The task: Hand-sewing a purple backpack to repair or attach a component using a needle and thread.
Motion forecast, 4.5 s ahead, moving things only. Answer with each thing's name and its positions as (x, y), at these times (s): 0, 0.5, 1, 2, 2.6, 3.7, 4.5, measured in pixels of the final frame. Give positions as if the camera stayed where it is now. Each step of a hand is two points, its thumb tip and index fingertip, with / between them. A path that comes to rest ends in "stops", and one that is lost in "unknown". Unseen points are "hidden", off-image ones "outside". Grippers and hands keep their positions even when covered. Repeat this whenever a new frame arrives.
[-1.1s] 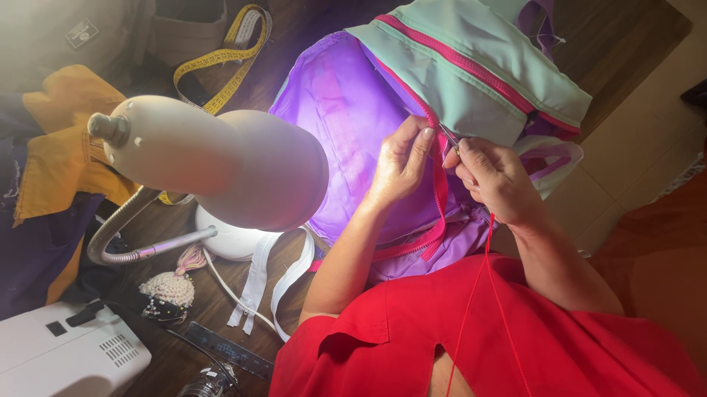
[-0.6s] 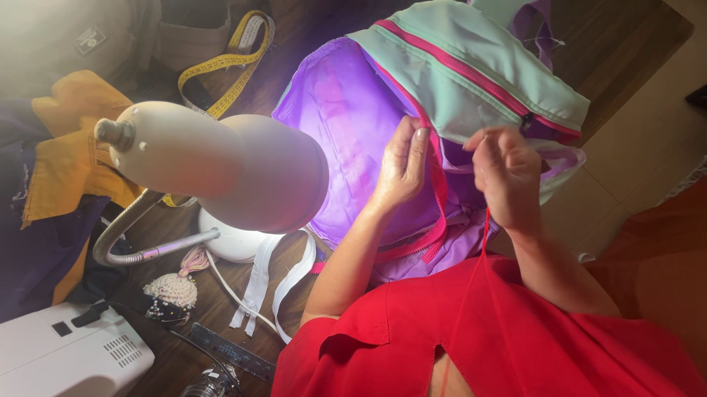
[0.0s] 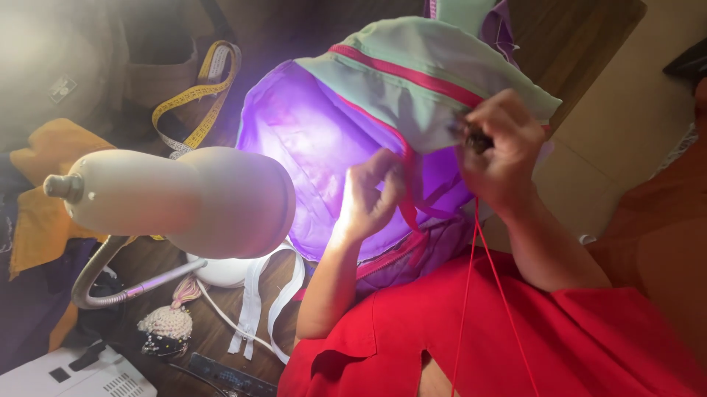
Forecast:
metal thread snips: (473, 135) (481, 129) (428, 160) (427, 154) (424, 155) (421, 155) (457, 122)
left hand: (395, 172)/(403, 176) (420, 154)/(421, 151) (397, 144)/(403, 147) (401, 146)/(403, 151) (399, 147)/(404, 153) (399, 149)/(403, 155) (393, 178)/(398, 182)
right hand: (463, 116)/(467, 130) (465, 128)/(468, 128) (437, 156)/(436, 180) (442, 153)/(438, 175) (430, 153)/(431, 167) (428, 154)/(432, 171) (454, 122)/(450, 118)

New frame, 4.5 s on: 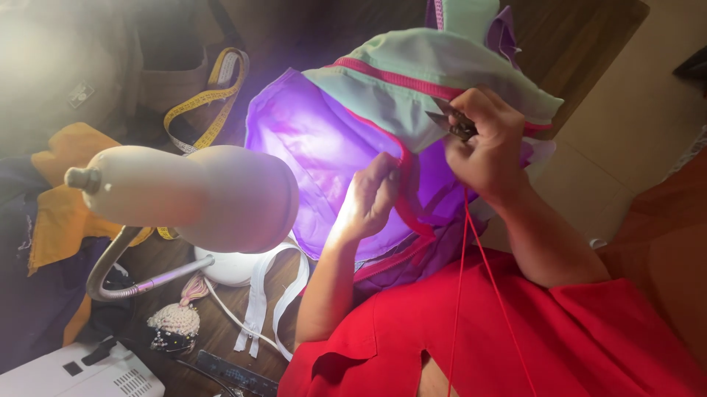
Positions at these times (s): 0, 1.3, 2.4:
purple and mint backpack: (392, 154) (384, 143) (380, 144)
metal thread snips: (457, 122) (428, 161) (421, 152)
left hand: (395, 177)/(400, 182) (401, 149)/(403, 147) (400, 148)/(402, 150)
right hand: (454, 122)/(450, 118) (439, 146)/(438, 188) (430, 147)/(432, 175)

